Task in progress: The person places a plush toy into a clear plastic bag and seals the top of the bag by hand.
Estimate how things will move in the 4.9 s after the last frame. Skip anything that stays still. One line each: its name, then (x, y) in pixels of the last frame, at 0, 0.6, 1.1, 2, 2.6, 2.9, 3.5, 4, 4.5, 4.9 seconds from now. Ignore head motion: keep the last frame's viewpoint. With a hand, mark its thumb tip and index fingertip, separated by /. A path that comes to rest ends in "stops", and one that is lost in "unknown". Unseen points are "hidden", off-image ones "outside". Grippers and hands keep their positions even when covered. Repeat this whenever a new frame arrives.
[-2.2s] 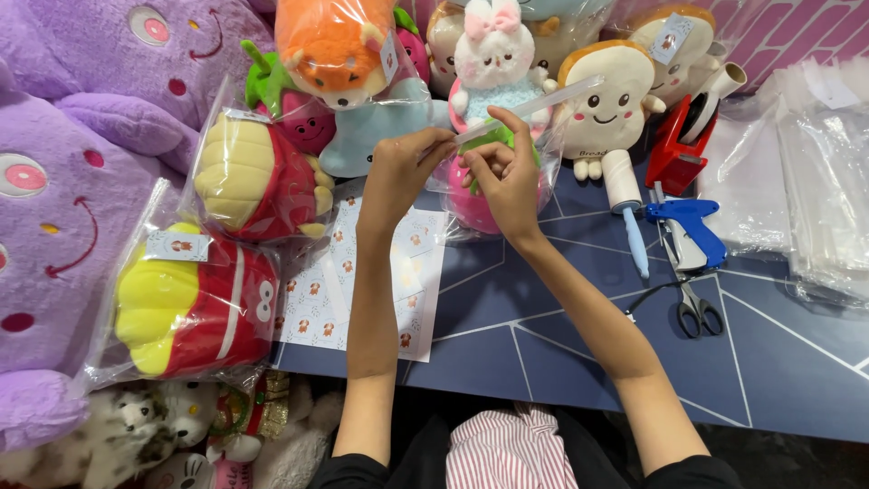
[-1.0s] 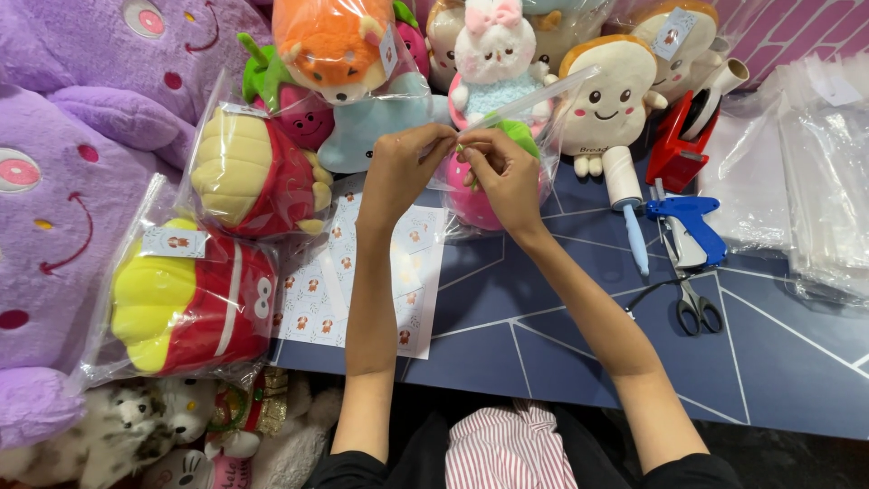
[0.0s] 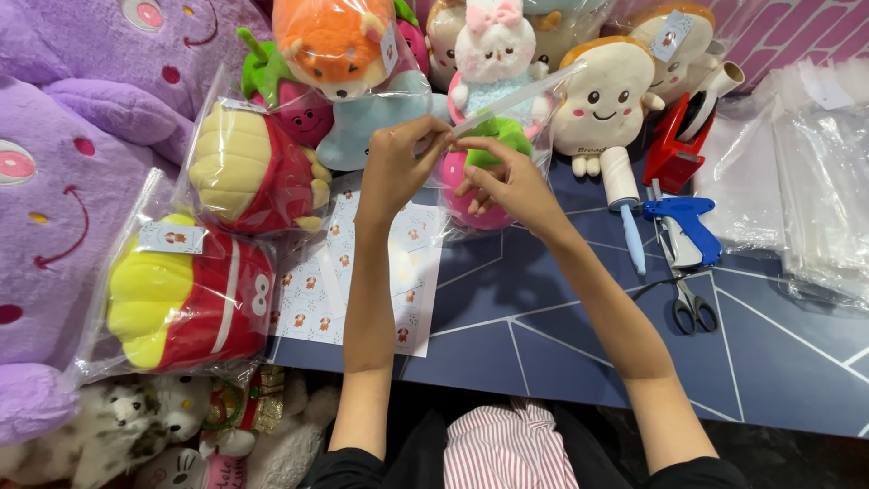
pink strawberry plush in clear plastic bag: (487, 177) (487, 181) (490, 182) (493, 182) (494, 180) (499, 183) (502, 184) (509, 194) stops
left hand: (452, 135)/(453, 139) (458, 144)/(454, 143) (449, 135)/(442, 142) (460, 141)/(448, 137) (447, 140)/(438, 142) (464, 154)/(456, 148) (473, 163)/(473, 122) (505, 197)/(474, 94) (498, 186)/(476, 123) (486, 210)/(471, 124)
right hand: (469, 171)/(456, 140) (459, 135)/(460, 130) (459, 132)/(468, 128) (462, 136)/(467, 133) (531, 147)/(526, 134) (534, 189)/(532, 175) (554, 182)/(556, 146) (561, 157)/(544, 146) (545, 259)/(568, 197) (539, 216)/(562, 177)

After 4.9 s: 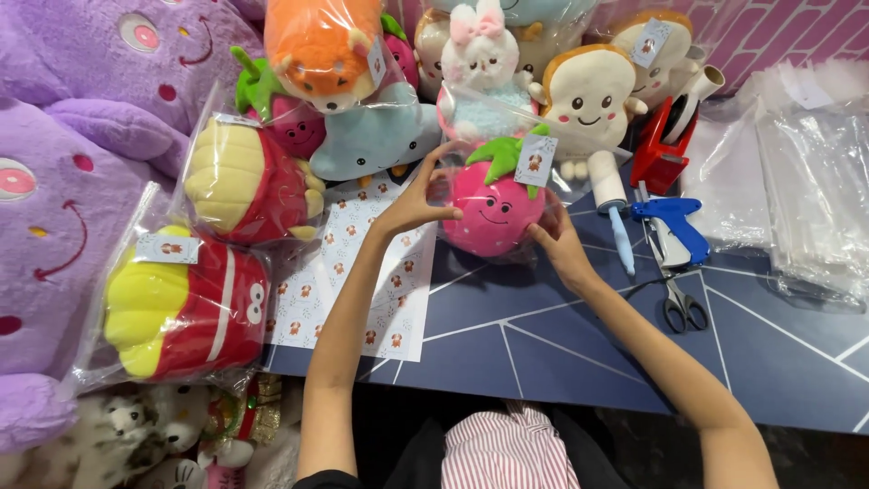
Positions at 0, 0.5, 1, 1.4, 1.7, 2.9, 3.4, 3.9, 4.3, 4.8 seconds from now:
pink strawberry plush in clear plastic bag: (496, 197) (491, 201) (479, 192) (477, 197) (480, 195) (476, 191) (475, 191) (476, 193) (468, 190) (392, 193)
left hand: (470, 217)/(454, 135) (461, 247)/(452, 176) (457, 238)/(419, 155) (454, 240)/(431, 163) (455, 235)/(432, 162) (456, 234)/(408, 154) (453, 236)/(413, 157) (448, 238)/(432, 175) (444, 236)/(425, 176) (373, 238)/(342, 181)
right hand: (524, 222)/(546, 184) (509, 238)/(529, 189) (515, 214)/(521, 176) (528, 194)/(531, 177) (534, 188)/(541, 190) (538, 162)/(536, 161) (533, 177)/(529, 170) (528, 209)/(523, 170) (500, 212)/(509, 172) (429, 200)/(429, 163)

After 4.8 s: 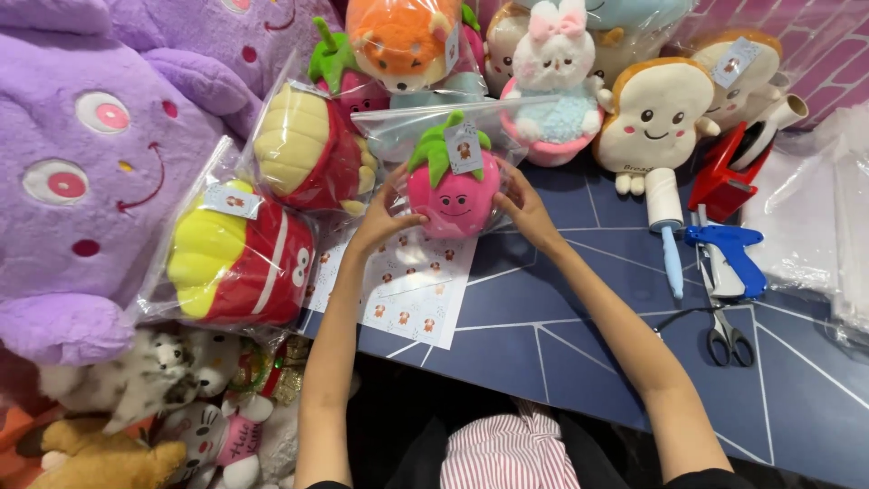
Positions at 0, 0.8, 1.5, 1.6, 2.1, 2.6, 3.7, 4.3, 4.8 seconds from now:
pink strawberry plush in clear plastic bag: (452, 182) (417, 166) stops
left hand: (425, 224)/(402, 164) (401, 214)/(370, 162) (401, 202)/(360, 151) (399, 204)/(359, 153) (397, 200)/(351, 148) (389, 203)/(343, 156) (429, 217)/(388, 180) (540, 184)/(517, 161) (519, 140)/(501, 133)
right hand: (488, 194)/(493, 158) (457, 176)/(464, 144) (452, 179)/(459, 151) (445, 184)/(456, 151) (448, 184)/(454, 159) (442, 192)/(451, 161) (521, 174)/(536, 148) (599, 178)/(617, 158) (591, 143)/(603, 132)

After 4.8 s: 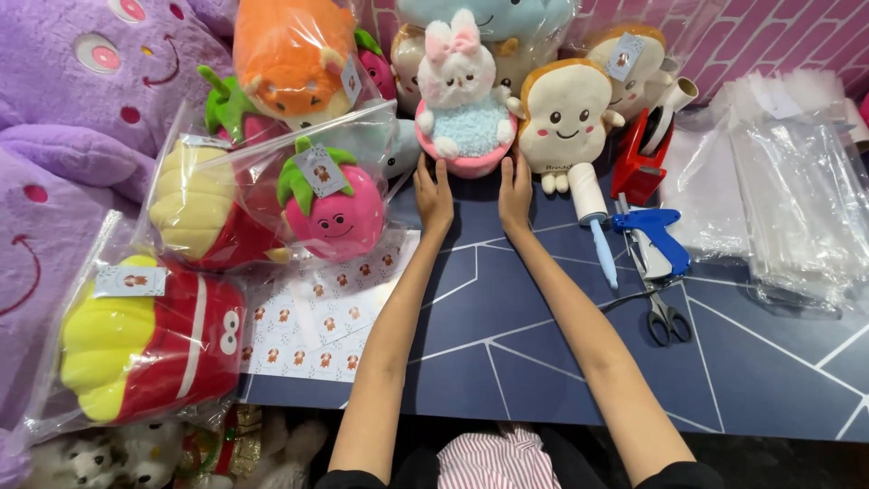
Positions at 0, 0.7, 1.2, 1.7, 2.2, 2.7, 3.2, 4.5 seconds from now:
right hand: (509, 155)/(521, 140) (505, 148)/(511, 141) (513, 151)/(518, 142) (521, 162)/(504, 164) (504, 164)/(512, 145) (489, 175)/(497, 155) (496, 171)/(494, 157) (490, 176)/(495, 154)

